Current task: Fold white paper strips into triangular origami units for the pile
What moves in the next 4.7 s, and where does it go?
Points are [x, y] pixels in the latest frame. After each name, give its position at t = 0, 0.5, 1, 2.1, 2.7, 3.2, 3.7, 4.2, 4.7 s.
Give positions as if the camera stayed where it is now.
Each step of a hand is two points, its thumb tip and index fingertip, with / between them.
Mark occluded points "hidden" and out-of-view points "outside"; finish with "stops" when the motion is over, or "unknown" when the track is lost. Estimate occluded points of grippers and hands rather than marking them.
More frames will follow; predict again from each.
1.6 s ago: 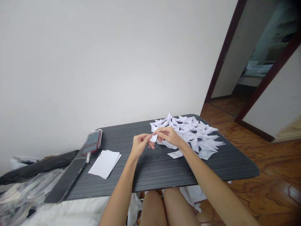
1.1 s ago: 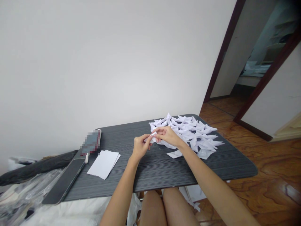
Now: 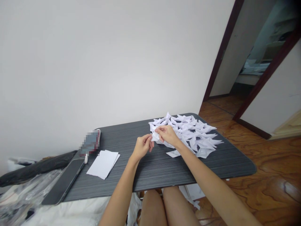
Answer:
white origami paper boat: [155, 136] [152, 134] [152, 133] [150, 132] [150, 131] [151, 131] [150, 131] [148, 133] [151, 136]
left hand: [152, 137]/[155, 141] [154, 138]/[156, 134] [153, 139]/[153, 131] [151, 136]/[151, 130] [151, 137]/[150, 129] [151, 137]/[150, 130] [147, 134]/[149, 129] [150, 134]/[147, 131] [153, 137]/[154, 138]
right hand: [154, 130]/[156, 135] [152, 135]/[150, 132] [153, 136]/[147, 129] [153, 134]/[147, 125] [152, 134]/[150, 124] [152, 133]/[150, 136] [153, 131]/[149, 128] [150, 134]/[150, 126] [151, 134]/[151, 135]

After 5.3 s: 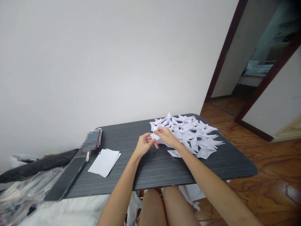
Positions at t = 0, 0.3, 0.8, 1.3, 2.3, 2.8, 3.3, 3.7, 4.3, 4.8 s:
white origami paper boat: [155, 136] [153, 136] [155, 138] [152, 135] [153, 136] [152, 134] [151, 132] [152, 132] [151, 134] [153, 135]
left hand: [158, 140]/[156, 138] [156, 136]/[155, 139] [155, 135]/[155, 140] [151, 136]/[153, 135] [151, 136]/[153, 134] [147, 133]/[149, 132] [145, 131]/[145, 131] [155, 138]/[152, 129] [155, 139]/[152, 132] [154, 139]/[155, 138]
right hand: [154, 132]/[157, 136] [153, 133]/[154, 136] [153, 133]/[156, 136] [154, 135]/[152, 137] [154, 135]/[153, 138] [155, 131]/[154, 133] [157, 128]/[155, 129] [158, 130]/[154, 130] [157, 137]/[153, 136] [156, 136]/[155, 138]

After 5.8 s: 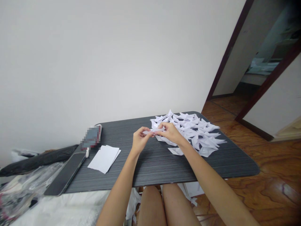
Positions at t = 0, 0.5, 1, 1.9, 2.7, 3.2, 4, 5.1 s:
left hand: [154, 133]/[151, 132] [150, 131]/[150, 128] [154, 137]/[155, 135] [155, 136]/[153, 136] [156, 136]/[158, 137] [155, 135]/[156, 135] [152, 130]/[153, 134] [146, 130]/[147, 130]
right hand: [155, 133]/[159, 132] [154, 133]/[155, 133] [155, 135]/[154, 136] [153, 138]/[153, 136] [155, 133]/[154, 128] [155, 133]/[160, 131] [155, 130]/[155, 133] [159, 129]/[159, 133]

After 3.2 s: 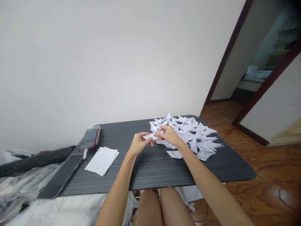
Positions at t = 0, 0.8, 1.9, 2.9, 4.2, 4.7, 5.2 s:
white origami paper boat: [152, 136] [151, 135] [154, 130] [174, 155] [206, 155] stops
left hand: [154, 138]/[155, 137] [151, 133]/[152, 137] [146, 133]/[146, 133] [148, 146]/[150, 147] [111, 168]/[110, 158] [108, 172]/[107, 164] [105, 178]/[106, 167]
right hand: [154, 135]/[159, 134] [155, 133]/[154, 136] [158, 131]/[158, 136] [179, 153]/[181, 159] [208, 163]/[203, 163] stops

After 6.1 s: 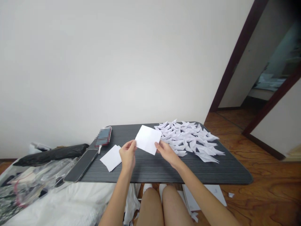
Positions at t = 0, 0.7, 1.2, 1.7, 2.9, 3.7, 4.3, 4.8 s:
white paper sheet: [148, 139] [154, 133] [152, 137] [151, 133] [150, 128] [153, 123] [151, 132] [151, 135]
left hand: [136, 141]/[136, 140] [150, 135]/[150, 137] [119, 130]/[110, 129] [141, 123]/[147, 128] [150, 130]/[153, 129] [151, 129]/[156, 130] [150, 128]/[150, 126] [154, 131]/[155, 132]
right hand: [155, 144]/[151, 140] [156, 131]/[156, 134] [154, 135]/[156, 139] [155, 130]/[155, 133] [156, 129]/[155, 130] [159, 126]/[159, 129] [156, 132]/[159, 136] [155, 133]/[159, 137]

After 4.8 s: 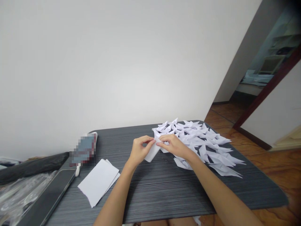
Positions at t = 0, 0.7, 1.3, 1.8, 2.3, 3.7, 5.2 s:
white paper sheet: [153, 149] [151, 150] [151, 148] [145, 142] [148, 145] [158, 143] [157, 145]
left hand: [156, 141]/[157, 143] [152, 139]/[153, 140] [148, 137]/[149, 137] [139, 133]/[140, 133] [142, 134]/[143, 134] [157, 145]/[159, 142] [155, 142]/[155, 142]
right hand: [158, 144]/[164, 150] [157, 142]/[158, 141] [153, 144]/[156, 147] [155, 146]/[151, 150] [154, 149]/[152, 151] [159, 142]/[154, 130] [159, 140]/[158, 141]

